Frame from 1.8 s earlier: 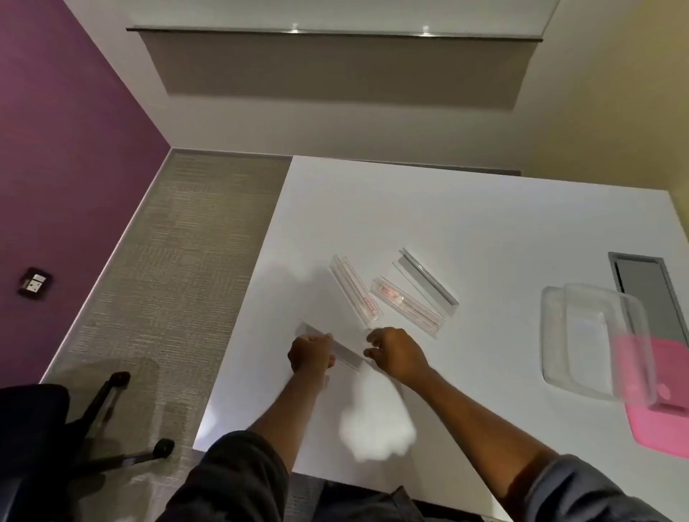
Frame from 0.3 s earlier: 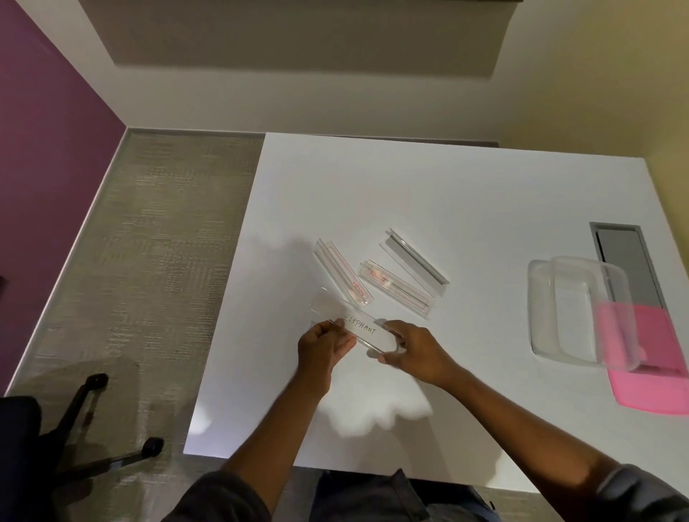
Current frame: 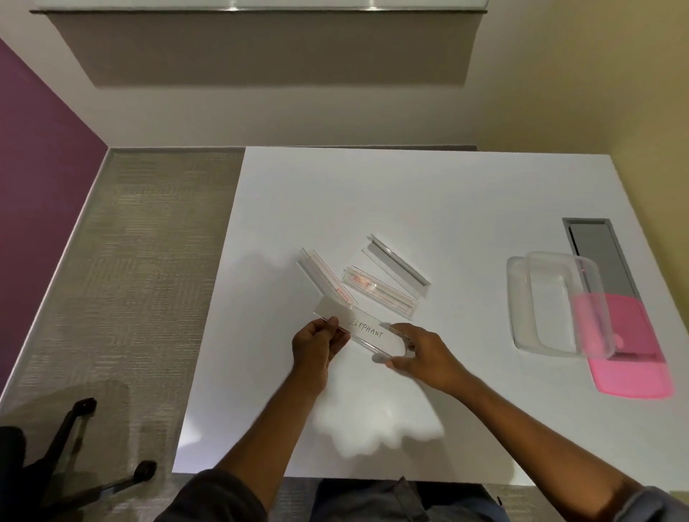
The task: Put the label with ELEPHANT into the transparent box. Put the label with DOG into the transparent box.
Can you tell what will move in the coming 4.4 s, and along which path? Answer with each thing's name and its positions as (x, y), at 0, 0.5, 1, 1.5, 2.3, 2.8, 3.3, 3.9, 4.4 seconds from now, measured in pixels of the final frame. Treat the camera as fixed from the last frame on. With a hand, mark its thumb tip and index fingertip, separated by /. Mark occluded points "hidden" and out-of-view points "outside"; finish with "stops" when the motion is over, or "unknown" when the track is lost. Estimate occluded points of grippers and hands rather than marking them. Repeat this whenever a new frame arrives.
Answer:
clear label reading ELEPHANT: (361, 326) (433, 319) (532, 307) (571, 300) (556, 299) (534, 301) (535, 304) (547, 295) (547, 295)
left hand: (337, 324)/(337, 326) (411, 308)/(410, 311) (512, 286)/(508, 290) (559, 288)/(563, 294) (555, 282)/(547, 311) (535, 287)/(541, 311) (495, 294)/(510, 310) (445, 310)/(450, 318) (403, 302)/(402, 314)
right hand: (380, 361)/(383, 327) (461, 358)/(459, 342) (548, 349)/(543, 334) (572, 340)/(572, 331) (551, 330)/(562, 331) (530, 333)/(548, 326) (527, 333)/(546, 327) (520, 292)/(521, 296) (424, 308)/(425, 301)

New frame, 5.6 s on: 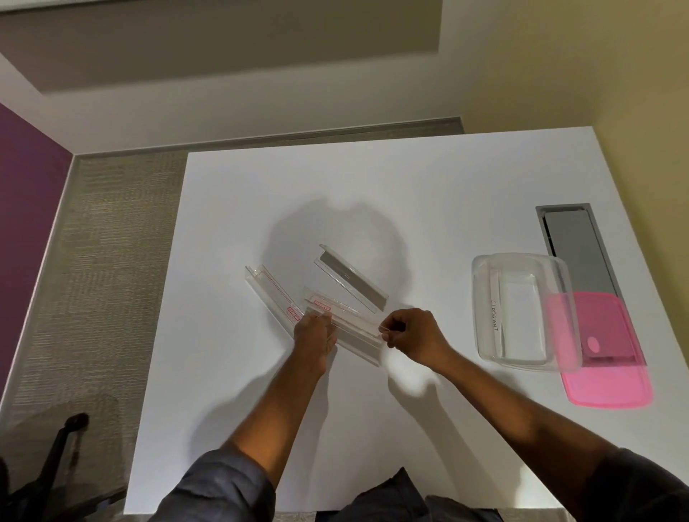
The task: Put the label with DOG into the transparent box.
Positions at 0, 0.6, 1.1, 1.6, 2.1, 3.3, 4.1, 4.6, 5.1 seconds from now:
clear label reading DOG: (347, 319) (363, 325) (371, 327) (387, 331) (422, 347) (541, 306) (532, 309) stops
left hand: (329, 316)/(324, 308) (319, 319)/(317, 304) (322, 312)/(327, 303) (334, 320)/(338, 317) (375, 315)/(381, 314) (526, 292)/(539, 287) (523, 345)/(547, 332) (525, 352)/(536, 346) (524, 352)/(543, 346)
right hand: (388, 337)/(386, 338) (415, 343)/(405, 338) (424, 343)/(413, 336) (440, 323)/(426, 329) (474, 369)/(465, 360) (559, 343)/(558, 335) (539, 333)/(557, 341) (535, 335)/(541, 343) (541, 338)/(538, 342)

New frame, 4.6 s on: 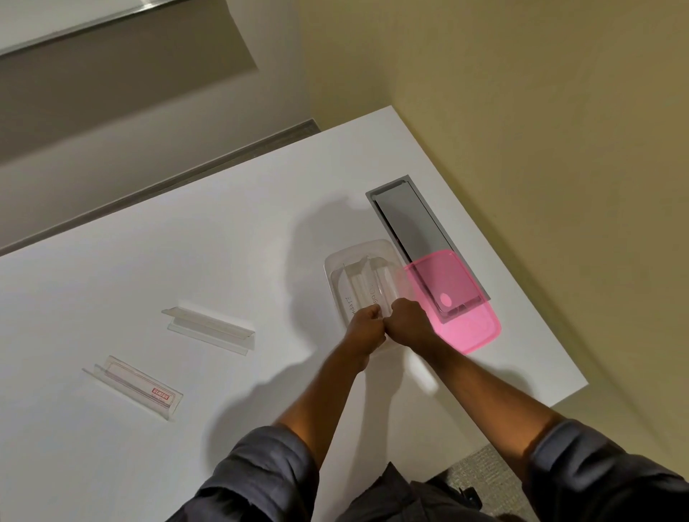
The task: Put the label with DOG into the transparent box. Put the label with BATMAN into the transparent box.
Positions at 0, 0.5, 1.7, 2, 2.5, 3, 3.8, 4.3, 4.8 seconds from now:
clear label reading BATMAN: (210, 328) (210, 328) (210, 328) (210, 328) (206, 328) (208, 329) (217, 333) (236, 337) (268, 334)
left hand: (379, 338)/(387, 328) (381, 337)/(395, 325) (257, 344)/(262, 336) (233, 353)/(235, 350) (228, 333)/(230, 336) (223, 341)/(218, 339) (235, 360)/(232, 354) (220, 353)/(225, 348) (222, 338)/(229, 336)
right hand: (385, 318)/(392, 323) (391, 318)/(393, 321) (301, 323)/(294, 317) (260, 352)/(258, 333) (250, 354)/(248, 356) (234, 352)/(242, 341) (238, 369)/(247, 346) (267, 367)/(271, 342) (293, 371)/(300, 340)

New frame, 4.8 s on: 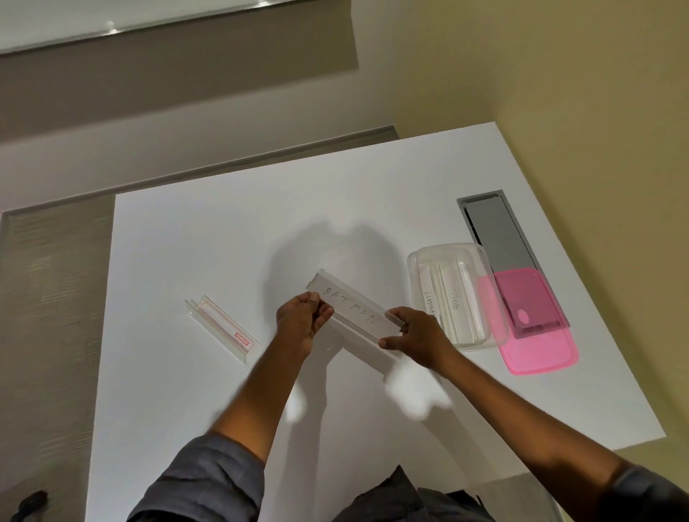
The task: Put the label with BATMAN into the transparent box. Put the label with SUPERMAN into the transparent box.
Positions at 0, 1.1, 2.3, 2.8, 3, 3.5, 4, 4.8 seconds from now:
clear label reading BATMAN: (354, 307) (452, 297) stops
left hand: (317, 299)/(321, 300) (422, 274)/(431, 282) (448, 278)/(467, 313) (455, 284)/(470, 317) (453, 285)/(466, 318) (443, 296)/(445, 307) (340, 325)/(349, 326) (227, 370)/(230, 361)
right hand: (380, 343)/(387, 318) (480, 339)/(482, 334) (475, 322)/(478, 322) (470, 319)/(474, 322) (469, 320)/(474, 322) (461, 305)/(466, 310) (352, 314)/(353, 313) (239, 359)/(243, 345)

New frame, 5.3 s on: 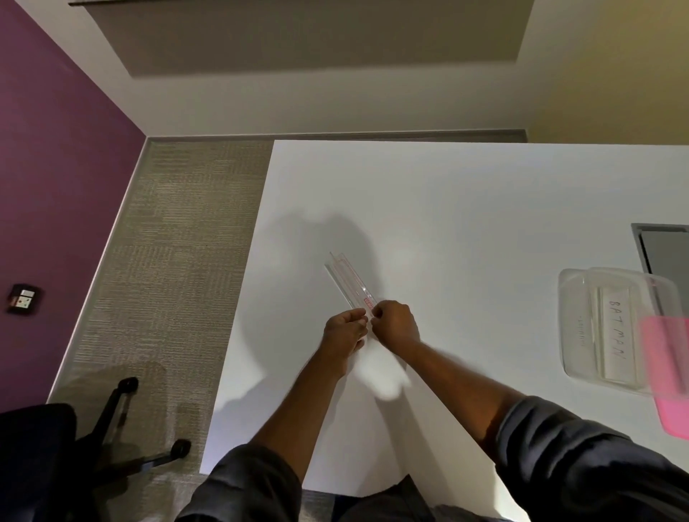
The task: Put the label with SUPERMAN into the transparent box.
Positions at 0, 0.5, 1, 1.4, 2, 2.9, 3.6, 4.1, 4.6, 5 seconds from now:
clear label reading SUPERMAN: (352, 288) (346, 300) (351, 309) (369, 314) (401, 314) (488, 329) (592, 338) (617, 335) (603, 329) (595, 324)
left hand: (363, 324)/(366, 315) (343, 326)/(347, 314) (342, 309)/(344, 311) (363, 309)/(360, 312) (381, 314)/(382, 312) (470, 319)/(470, 319) (588, 320)/(592, 322) (608, 303)/(614, 332) (613, 296)/(604, 326) (619, 294)/(617, 328)
right hand: (380, 324)/(374, 325) (381, 329)/(372, 323) (401, 340)/(390, 333) (399, 338)/(404, 314) (444, 333)/(433, 327) (527, 331)/(512, 333) (647, 352)/(624, 345) (656, 344)/(646, 347) (625, 332)/(628, 341) (609, 331)/(616, 343)

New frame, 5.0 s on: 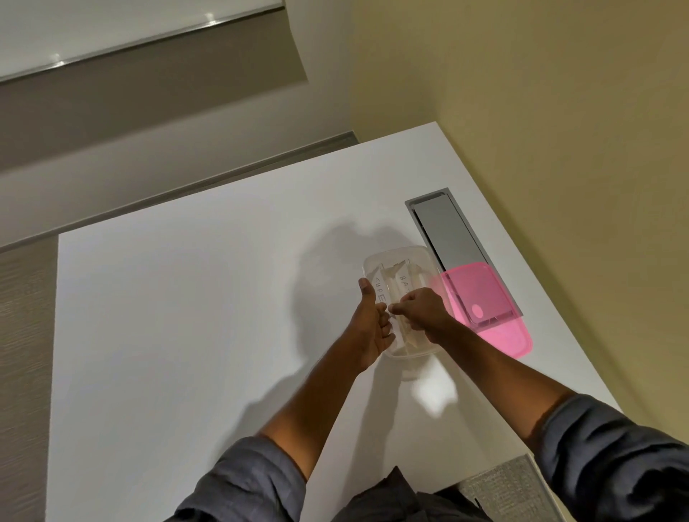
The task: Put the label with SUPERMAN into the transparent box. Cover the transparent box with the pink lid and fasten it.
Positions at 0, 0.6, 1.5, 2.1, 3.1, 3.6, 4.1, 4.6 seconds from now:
clear label reading SUPERMAN: (385, 305) (385, 304) (400, 306) stops
pink plastic lid: (481, 312) (481, 312) (481, 312) (481, 315) (482, 307) (481, 290) (465, 291) (439, 289)
left hand: (366, 282)/(393, 304) (367, 286)/(389, 308) (460, 282)/(476, 302) (514, 314)/(509, 323) (504, 322)/(511, 340) (516, 305)/(509, 309) (445, 311)/(449, 300) (405, 309)/(399, 297)
right hand: (391, 309)/(402, 315) (390, 314)/(402, 316) (474, 302)/(472, 303) (520, 337)/(528, 324) (525, 322)/(528, 322) (504, 324)/(510, 318) (500, 321)/(509, 302) (485, 308)/(489, 294)

